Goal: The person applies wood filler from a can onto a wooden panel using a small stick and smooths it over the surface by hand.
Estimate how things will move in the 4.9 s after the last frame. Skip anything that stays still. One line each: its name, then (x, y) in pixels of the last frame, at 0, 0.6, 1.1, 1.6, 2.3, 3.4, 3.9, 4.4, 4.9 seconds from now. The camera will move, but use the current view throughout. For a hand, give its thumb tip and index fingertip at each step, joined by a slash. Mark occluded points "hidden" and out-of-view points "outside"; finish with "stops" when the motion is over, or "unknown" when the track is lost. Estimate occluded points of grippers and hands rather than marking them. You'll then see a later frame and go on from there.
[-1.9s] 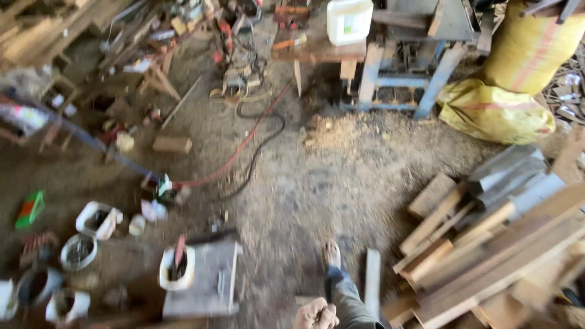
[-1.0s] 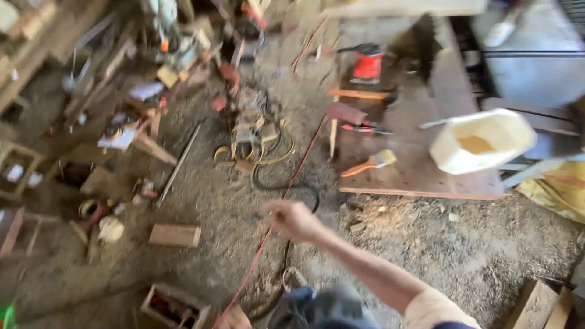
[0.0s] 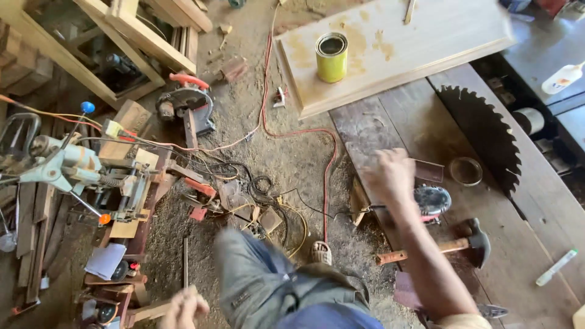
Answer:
small flat wooden stick: (409, 10) (409, 10) (409, 10) (409, 10) (409, 10) (331, 27) (346, 24) (367, 30) (379, 54)
left hand: (193, 290)/(205, 303) (270, 131)/(274, 126) (281, 55)/(286, 54) (284, 30)/(289, 30) outside/(402, 5) (320, 8)/(332, 16) (336, 7)/(346, 13) (360, 9)/(366, 17) (373, 32)/(378, 41)
right hand: (373, 164)/(371, 154) (341, 152)/(372, 141) (354, 147)/(386, 156) (367, 157)/(394, 165) (370, 152)/(389, 160) (292, 82)/(298, 89) (286, 69)/(292, 72) (297, 62)/(292, 73) (326, 62)/(318, 77)

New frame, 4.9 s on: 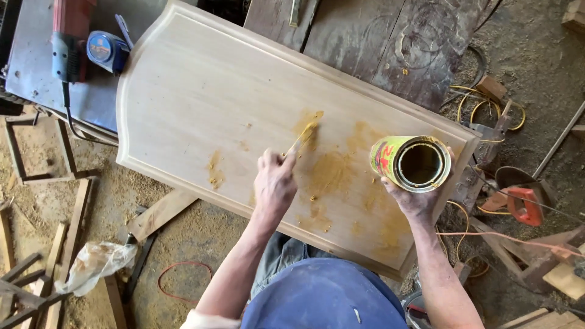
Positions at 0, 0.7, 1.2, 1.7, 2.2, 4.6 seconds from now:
yellow-green can of wood filler: (410, 163) (361, 164) (334, 157) (365, 160) (398, 155) (349, 302)
small flat wooden stick: (298, 143) (295, 150) (292, 160) (261, 172) (296, 149) (230, 169)
left hand: (287, 171)/(295, 153) (272, 171)/(287, 157) (256, 170)/(277, 169) (240, 188)/(251, 178) (273, 165)/(286, 156) (227, 187)/(231, 174)
right hand: (383, 178)/(445, 148) (331, 183)/(386, 150) (315, 170)/(354, 143) (334, 169)/(392, 151) (355, 164)/(415, 149) (322, 326)/(368, 288)

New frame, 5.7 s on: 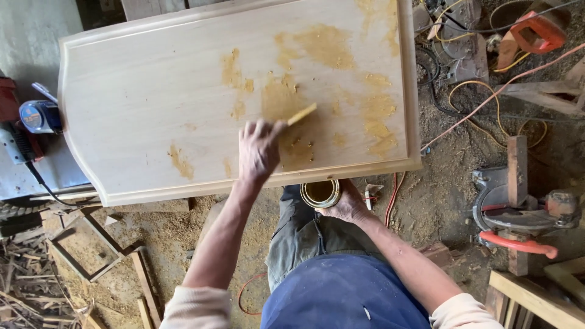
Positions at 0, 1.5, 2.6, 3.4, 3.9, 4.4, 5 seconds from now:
yellow-green can of wood filler: (320, 190) (326, 191) (317, 189) (349, 216) (262, 187) (185, 155) (160, 125)
small flat wooden stick: (294, 119) (300, 161) (298, 190) (331, 222) (207, 200) (123, 181) (80, 132)
left hand: (269, 133)/(285, 133) (285, 177)/(300, 171) (286, 205)/(296, 197) (304, 234)/(317, 227) (178, 232)/(180, 214) (106, 211)/(107, 193) (65, 164)/(68, 146)
right hand: (314, 210)/(326, 178) (314, 209)/(332, 168) (312, 209)/(325, 171) (345, 243)/(351, 203) (264, 228)/(273, 157) (195, 182)/(179, 128) (175, 147)/(151, 94)

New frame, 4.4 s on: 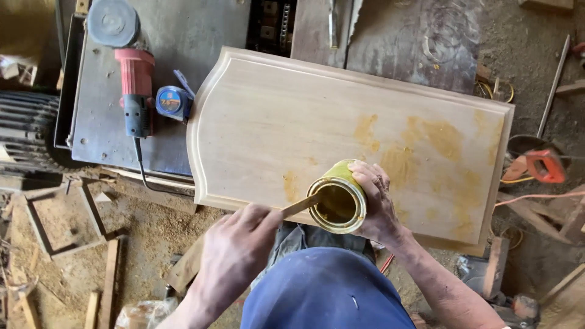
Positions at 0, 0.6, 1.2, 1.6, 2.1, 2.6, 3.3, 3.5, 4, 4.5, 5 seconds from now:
yellow-green can of wood filler: (339, 197) (324, 164) (319, 162) (315, 166) (313, 168) (313, 164) (323, 158) (323, 159) (320, 161) (323, 155) (325, 159)
small flat wooden stick: (298, 207) (296, 160) (279, 169) (289, 188) (283, 185) (284, 178) (276, 179) (277, 166) (276, 178) (298, 163) (303, 164)
left hand: (271, 228)/(282, 214) (273, 182)/(278, 166) (255, 191)/(264, 172) (265, 201)/(271, 189) (264, 198)/(268, 189) (271, 195)/(265, 201) (252, 199)/(262, 185) (247, 186)/(260, 174) (248, 197)/(257, 179) (269, 184)/(282, 171) (273, 182)/(285, 172)
right hand: (329, 220)/(357, 178) (325, 185)/(335, 141) (317, 177)/(324, 141) (314, 178)/(314, 152) (312, 182)/(307, 156) (305, 183)/(304, 152) (317, 182)/(332, 138) (317, 182)/(330, 138) (313, 183)/(323, 139) (320, 181)/(333, 133) (318, 185)/(331, 135)

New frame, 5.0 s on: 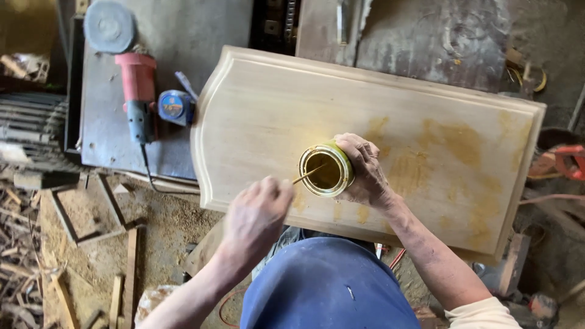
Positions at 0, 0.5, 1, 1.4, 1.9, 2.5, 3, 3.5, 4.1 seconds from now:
yellow-green can of wood filler: (329, 168) (319, 169) (320, 170) (323, 170) (329, 186) (376, 155) (422, 110) stops
small flat wooden stick: (305, 176) (304, 179) (302, 181) (301, 183) (305, 206) (332, 179) (317, 115) (308, 136) (277, 160)
left hand: (274, 196)/(287, 185) (300, 182)/(302, 178) (298, 178)/(301, 174) (280, 202)/(286, 194) (281, 227)/(284, 212) (302, 198)/(311, 180) (298, 141)/(306, 127) (294, 161)/(297, 144) (270, 187)/(267, 173)
right hand: (322, 194)/(336, 143) (326, 192)/(324, 145) (326, 190)/(324, 146) (323, 193)/(331, 145) (322, 212)/(342, 162) (358, 192)/(393, 146) (387, 145)/(435, 113) (387, 175)/(403, 161) (316, 135)/(333, 95)

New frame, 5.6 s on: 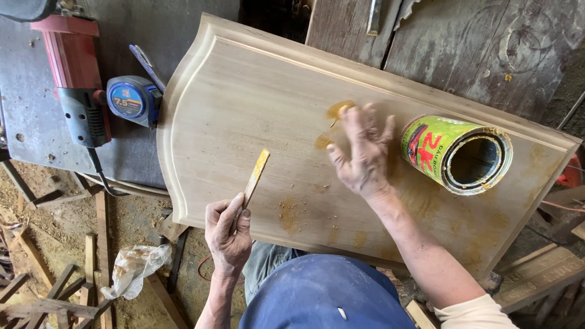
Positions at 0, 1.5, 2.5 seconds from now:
small flat wooden stick: (253, 180) (262, 179) (234, 185)
left hand: (246, 211)/(239, 197) (248, 209)/(247, 197) (229, 217)/(228, 203)
right hand: (330, 147)/(357, 111) (309, 186)/(323, 142) (260, 165)/(261, 119)

